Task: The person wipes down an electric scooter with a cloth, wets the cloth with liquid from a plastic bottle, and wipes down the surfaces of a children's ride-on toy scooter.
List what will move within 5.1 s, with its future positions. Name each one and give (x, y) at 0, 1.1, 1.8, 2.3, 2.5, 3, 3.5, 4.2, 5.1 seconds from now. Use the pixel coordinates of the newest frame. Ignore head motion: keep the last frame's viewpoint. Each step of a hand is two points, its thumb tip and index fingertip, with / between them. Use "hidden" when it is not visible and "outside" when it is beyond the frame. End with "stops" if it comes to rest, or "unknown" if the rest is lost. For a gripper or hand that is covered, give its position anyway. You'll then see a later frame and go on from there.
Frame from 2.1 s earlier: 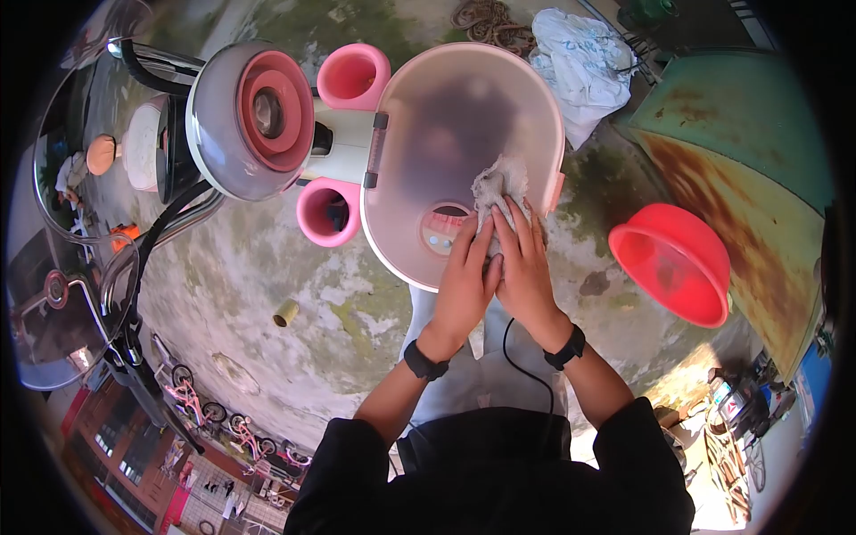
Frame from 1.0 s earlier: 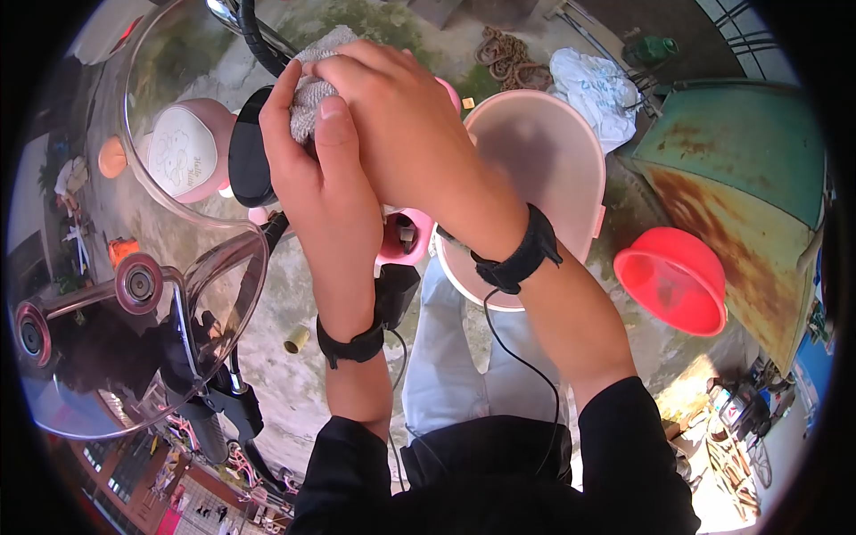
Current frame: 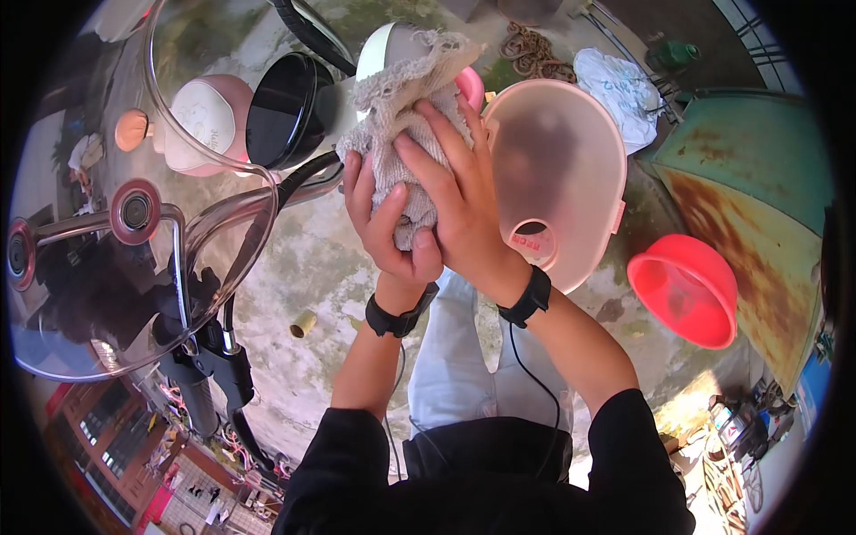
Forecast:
grey cleaning cloth: (405, 127) (431, 121) (448, 40) (391, 124) (429, 216) (518, 192) (606, 165) (513, 350) (178, 441)
left hand: (428, 231)/(394, 181) (520, 157)/(520, 129) (479, 119)/(438, 50) (416, 220)/(367, 186) (451, 296)/(408, 253) (503, 234)/(495, 184) (601, 211)/(600, 168) (504, 383)/(507, 349) (252, 495)/(191, 462)
right hand: (405, 194)/(392, 138) (439, 162)/(450, 114) (397, 114)/(447, 17) (396, 181)/(373, 156) (440, 258)/(425, 223) (500, 224)/(495, 178) (597, 206)/(603, 162) (505, 378)/(505, 335) (231, 447)/(173, 436)

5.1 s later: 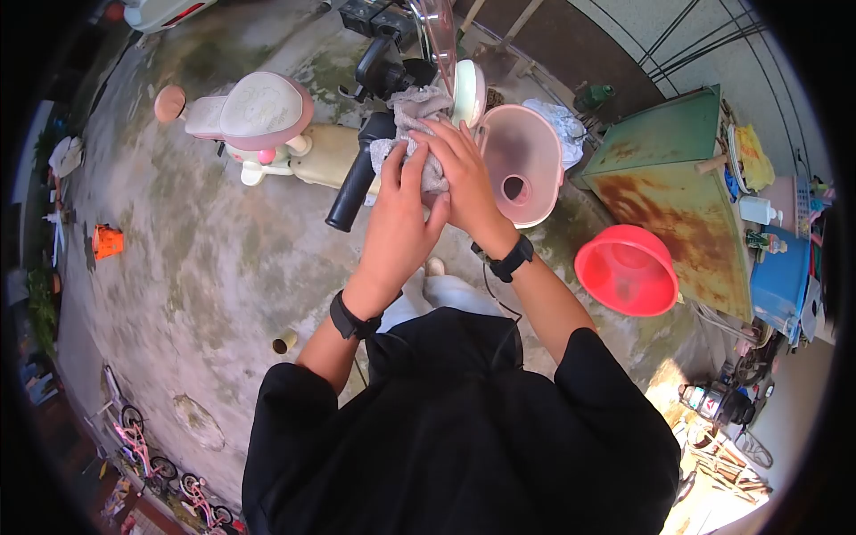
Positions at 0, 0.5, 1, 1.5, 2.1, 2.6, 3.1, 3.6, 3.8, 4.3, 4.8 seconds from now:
grey cleaning cloth: (417, 138) (401, 225) (333, 149) (336, 148) (318, 213) (278, 113) (376, 49) (405, 75) (385, 62) (408, 57) (418, 60)
left hand: (444, 199)/(423, 150) (415, 287)/(400, 238) (322, 199)/(324, 155) (327, 192)/(339, 169) (305, 258)/(312, 228) (233, 161)/(269, 114) (347, 77)/(364, 52) (367, 95)/(387, 83) (359, 85)/(374, 70) (388, 78)/(399, 69) (395, 74)/(409, 70)
right hand: (416, 185)/(415, 135) (404, 265)/(396, 222) (314, 192)/(325, 141) (317, 200)/(323, 151) (302, 251)/(306, 215) (243, 146)/(257, 106) (350, 78)/(367, 48) (370, 101)/(397, 82) (359, 85)/(379, 65) (386, 83)/(411, 70) (396, 86)/(424, 68)

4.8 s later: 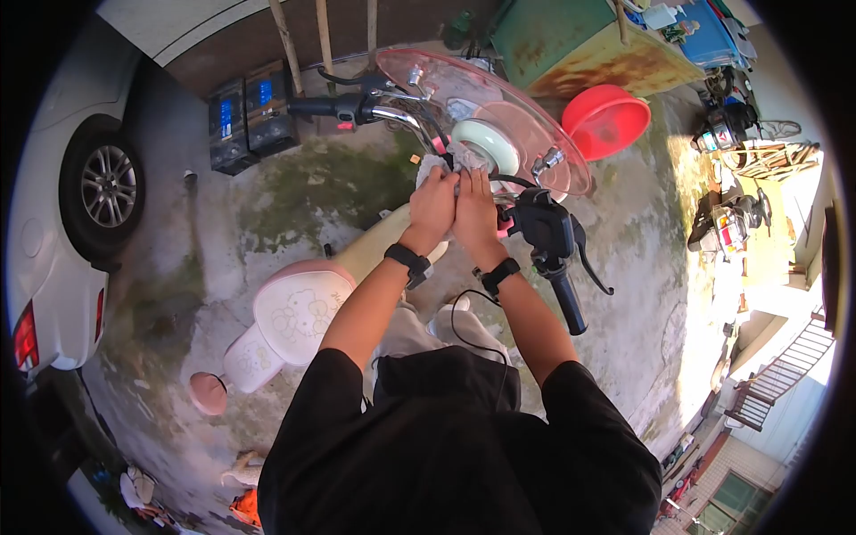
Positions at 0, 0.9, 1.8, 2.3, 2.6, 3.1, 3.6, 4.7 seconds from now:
grey cleaning cloth: (452, 163) (448, 219) (453, 112) (508, 148) (461, 120) (355, 103) (425, 147) (302, 298)
left hand: (452, 193)/(457, 178) (445, 245)/(439, 233) (444, 129)/(429, 102) (499, 152)/(493, 125) (454, 123)/(442, 111) (353, 144)/(344, 103) (416, 180)/(417, 148) (313, 320)/(295, 309)
right hand: (456, 200)/(465, 166) (441, 258)/(445, 216) (442, 123)/(476, 88) (489, 145)/(528, 140) (446, 125)/(476, 111) (360, 140)/(364, 98) (426, 189)/(432, 156) (314, 320)/(298, 303)

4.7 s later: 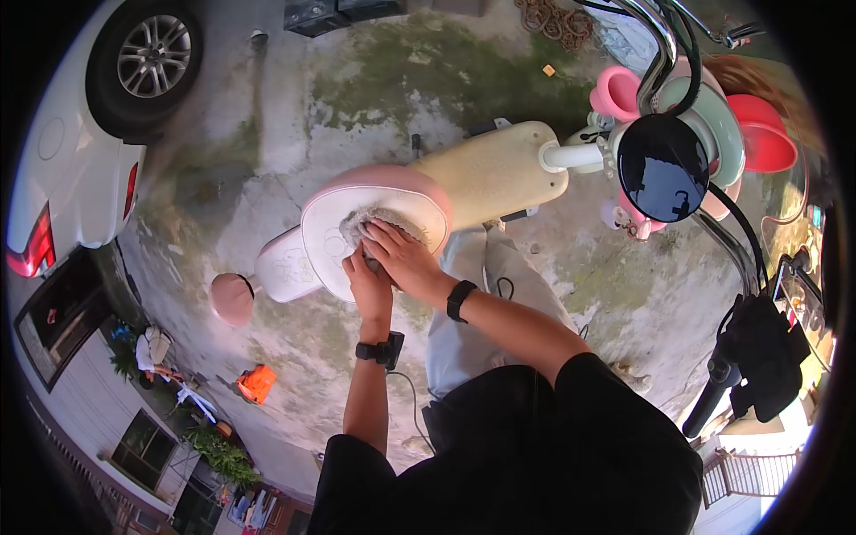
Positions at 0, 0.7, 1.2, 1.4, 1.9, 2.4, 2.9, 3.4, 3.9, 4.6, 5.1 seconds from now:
grey cleaning cloth: (374, 227) (436, 240) (291, 223) (298, 192) (395, 159) (414, 163) (335, 191) (373, 254) (417, 222) (318, 288) (259, 281)
left hand: (382, 259)/(360, 239) (427, 279)/(422, 256) (296, 252)/(284, 239) (300, 215)/(293, 205) (387, 169)/(387, 164) (406, 173)/(406, 171) (321, 224)/(320, 216) (385, 285)/(373, 276) (432, 254)/(415, 236) (320, 316)/(310, 304) (269, 299)/(262, 296)
right hand: (384, 263)/(367, 236) (425, 290)/(430, 246) (303, 264)/(282, 231) (308, 233)/(292, 196) (393, 190)/(401, 159) (406, 194)/(419, 162) (331, 235)/(322, 197) (392, 301)/(368, 267) (431, 257)/(415, 224) (327, 309)/(314, 291) (276, 302)/(257, 285)

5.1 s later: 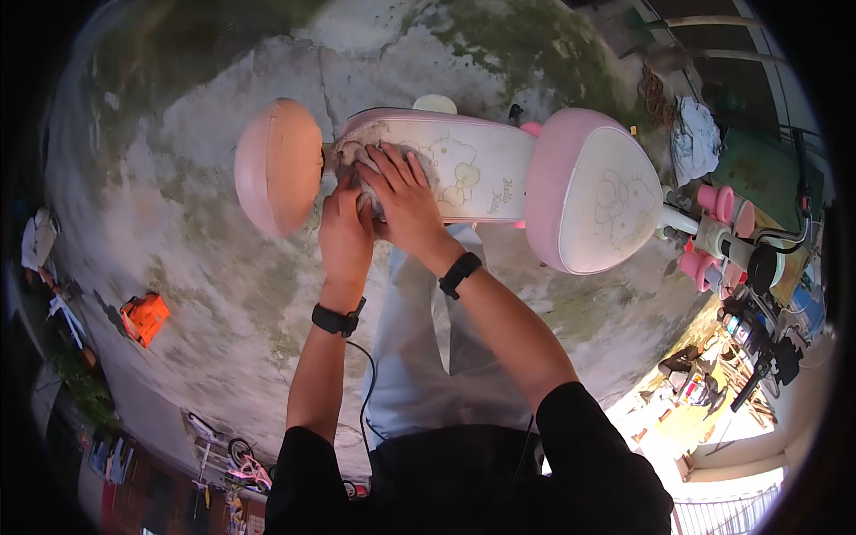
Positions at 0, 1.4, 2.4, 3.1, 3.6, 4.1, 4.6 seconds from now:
grey cleaning cloth: (366, 160) (486, 179) (265, 226) (219, 101) (270, 117) (282, 206) (394, 203)
left hand: (365, 203)/(360, 190) (478, 218)/(480, 201) (299, 304)/(270, 266) (203, 105)/(231, 99) (213, 171)/(236, 153) (258, 264)/(271, 238) (397, 225)/(372, 206)
right hand: (371, 214)/(363, 164) (480, 221)/(484, 183) (275, 277)/(257, 231) (236, 149)/(238, 115) (240, 179)/(239, 158) (283, 237)/(272, 220) (377, 239)/(382, 225)

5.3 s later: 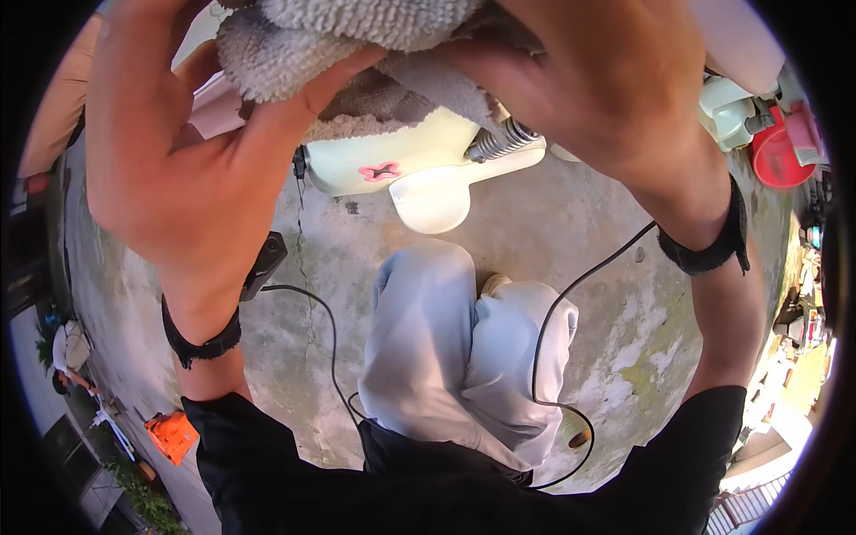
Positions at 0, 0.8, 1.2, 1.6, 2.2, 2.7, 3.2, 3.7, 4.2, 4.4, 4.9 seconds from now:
grey cleaning cloth: (361, 60) (428, 208) (461, 204) (406, 213) (454, 175) (409, 190) (456, 154) (396, 112) (380, 114) (379, 122) (363, 142)
left hand: (302, 62)/outside (402, 231)/(404, 202) (443, 220)/(447, 197) (391, 239)/(390, 214) (434, 199)/(448, 171) (394, 214)/(390, 193) (443, 185)/(462, 148) (347, 125)/(319, 94) (503, 86)/(476, 67) (486, 114)/(470, 76) (391, 193)/(366, 151)
right hand: (469, 82)/(402, 29) (422, 237)/(409, 210) (464, 226)/(456, 197) (409, 242)/(397, 215) (450, 210)/(449, 179) (417, 212)/(399, 194) (450, 194)/(456, 162) (336, 144)/(326, 113) (426, 105)/(443, 75) (421, 123)/(450, 80) (369, 190)/(358, 165)

